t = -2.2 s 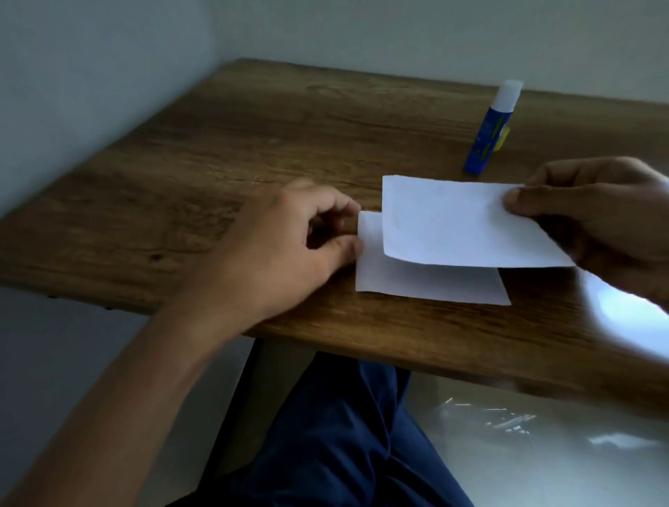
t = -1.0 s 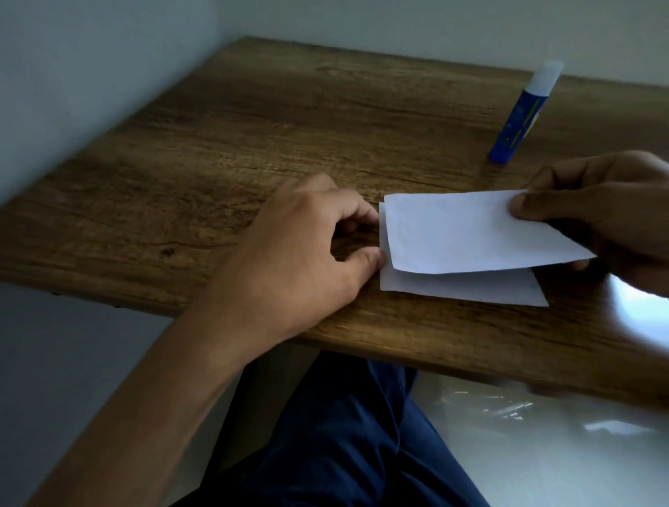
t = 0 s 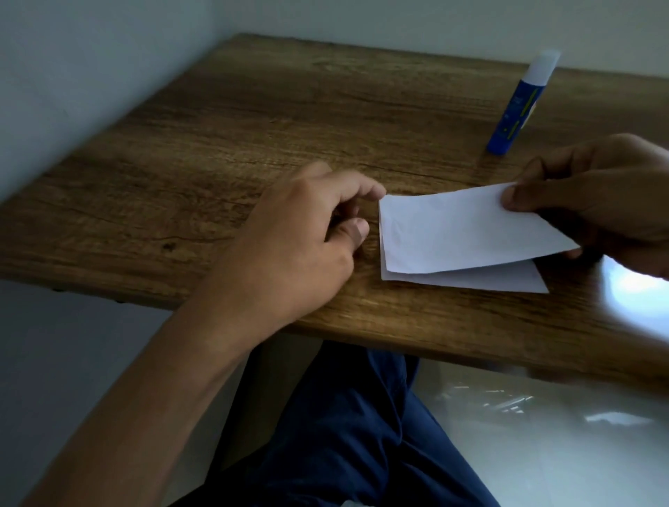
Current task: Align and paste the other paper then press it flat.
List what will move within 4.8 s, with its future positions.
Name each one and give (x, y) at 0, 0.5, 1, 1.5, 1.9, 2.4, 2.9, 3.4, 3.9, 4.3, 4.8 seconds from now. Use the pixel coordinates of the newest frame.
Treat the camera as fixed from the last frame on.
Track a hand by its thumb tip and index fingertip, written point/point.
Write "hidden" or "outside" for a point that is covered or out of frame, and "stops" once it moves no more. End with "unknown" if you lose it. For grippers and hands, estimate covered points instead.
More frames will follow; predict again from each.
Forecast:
white paper sheet: (465, 230) (462, 239) (451, 236) (464, 227) (464, 227) (500, 239) (524, 249) (456, 185) (475, 149) (454, 154) (441, 77)
left hand: (378, 221)/(409, 182) (422, 255)/(412, 188) (462, 269)/(433, 185) (472, 271)/(430, 175) (477, 260)/(443, 170) (474, 265)/(449, 173) (478, 267)/(447, 165) (425, 130)/(426, 146) (410, 132)/(400, 156) (491, 93)/(454, 122) (455, 6)/(442, 41)
right hand: (491, 198)/(512, 206) (494, 200)/(503, 203) (425, 173)/(414, 165) (496, 226)/(470, 151) (464, 197)/(461, 170) (456, 222)/(470, 196) (466, 224)/(470, 214) (426, 132)/(446, 159) (482, 60)/(486, 89) (474, 63)/(481, 98) (492, 57)/(492, 78)

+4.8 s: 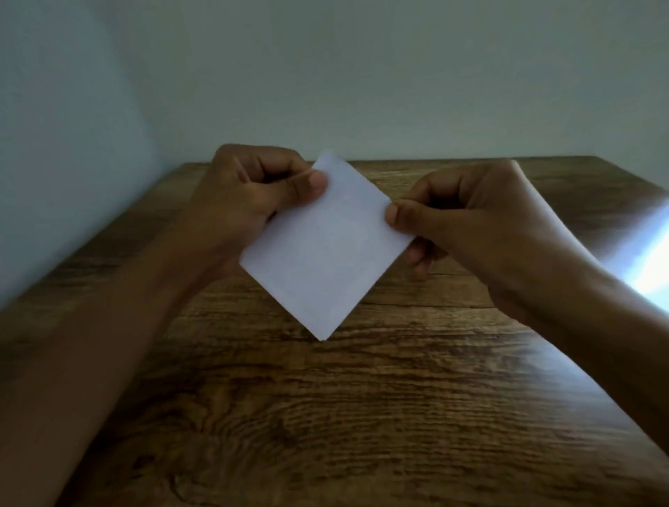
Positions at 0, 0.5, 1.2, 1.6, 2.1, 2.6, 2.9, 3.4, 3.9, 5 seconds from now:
white paper sheet: (326, 247) (305, 316) (350, 355) (328, 296) (306, 278) (312, 307) (323, 273) (314, 249) (358, 254) (339, 273)
left hand: (333, 177)/(329, 203) (337, 228)/(337, 228) (361, 260)/(353, 264) (343, 214)/(328, 219) (281, 204)/(272, 216) (370, 245)/(375, 245) (356, 192)/(350, 209) (294, 176)/(293, 192) (344, 218)/(352, 216) (291, 252)/(332, 194)
right hand: (381, 207)/(386, 225) (351, 244)/(356, 260) (342, 236)/(355, 255) (354, 246)/(361, 261) (373, 248)/(382, 266) (360, 242)/(364, 258) (360, 220)/(369, 239) (389, 209)/(384, 231) (379, 185)/(385, 220) (400, 216)/(375, 232)

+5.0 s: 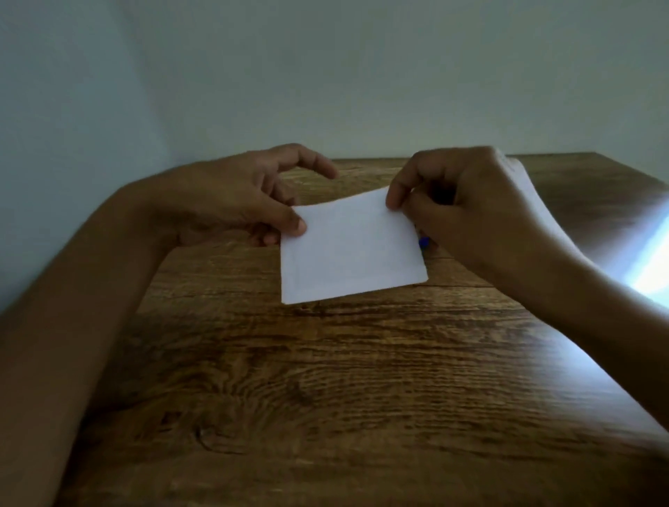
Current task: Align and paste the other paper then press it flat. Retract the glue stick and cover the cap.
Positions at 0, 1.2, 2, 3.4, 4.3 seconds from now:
white paper sheet: (350, 248) (359, 281) stops
blue glue stick: (424, 241) (424, 241) (419, 140) (431, 163) (438, 166)
left hand: (303, 232)/(342, 178) (420, 214)/(408, 171) (408, 150)/(409, 156) (413, 160)/(420, 169) (414, 157)/(423, 166)
right hand: (408, 195)/(384, 208) (494, 168)/(475, 162) (411, 178)/(391, 185) (398, 192)/(367, 213) (405, 212)/(383, 210)

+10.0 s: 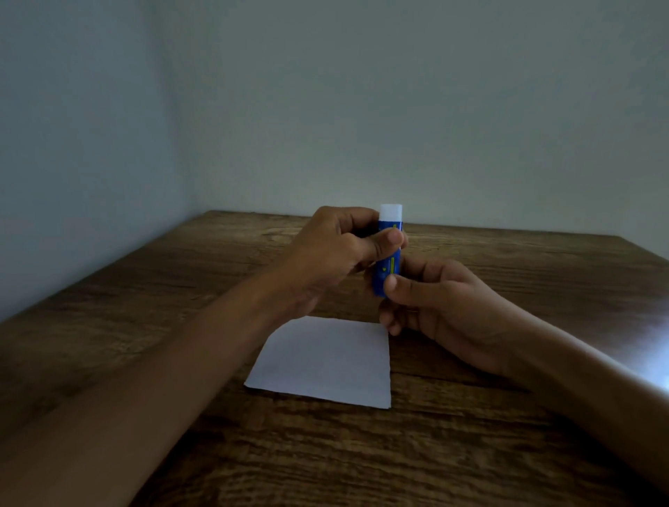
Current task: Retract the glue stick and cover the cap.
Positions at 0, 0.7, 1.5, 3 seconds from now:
blue glue stick: (388, 251) (393, 252) (398, 258) (413, 266)
yellow glue cap: hidden (440, 282) (452, 266) (442, 240)
left hand: (404, 232)/(410, 237) (407, 232)/(414, 239) (413, 238)/(419, 234) (450, 276)/(432, 268)
right hand: (383, 285)/(359, 280) (444, 298)/(430, 272) (446, 261)/(431, 241) (414, 249)/(410, 239)

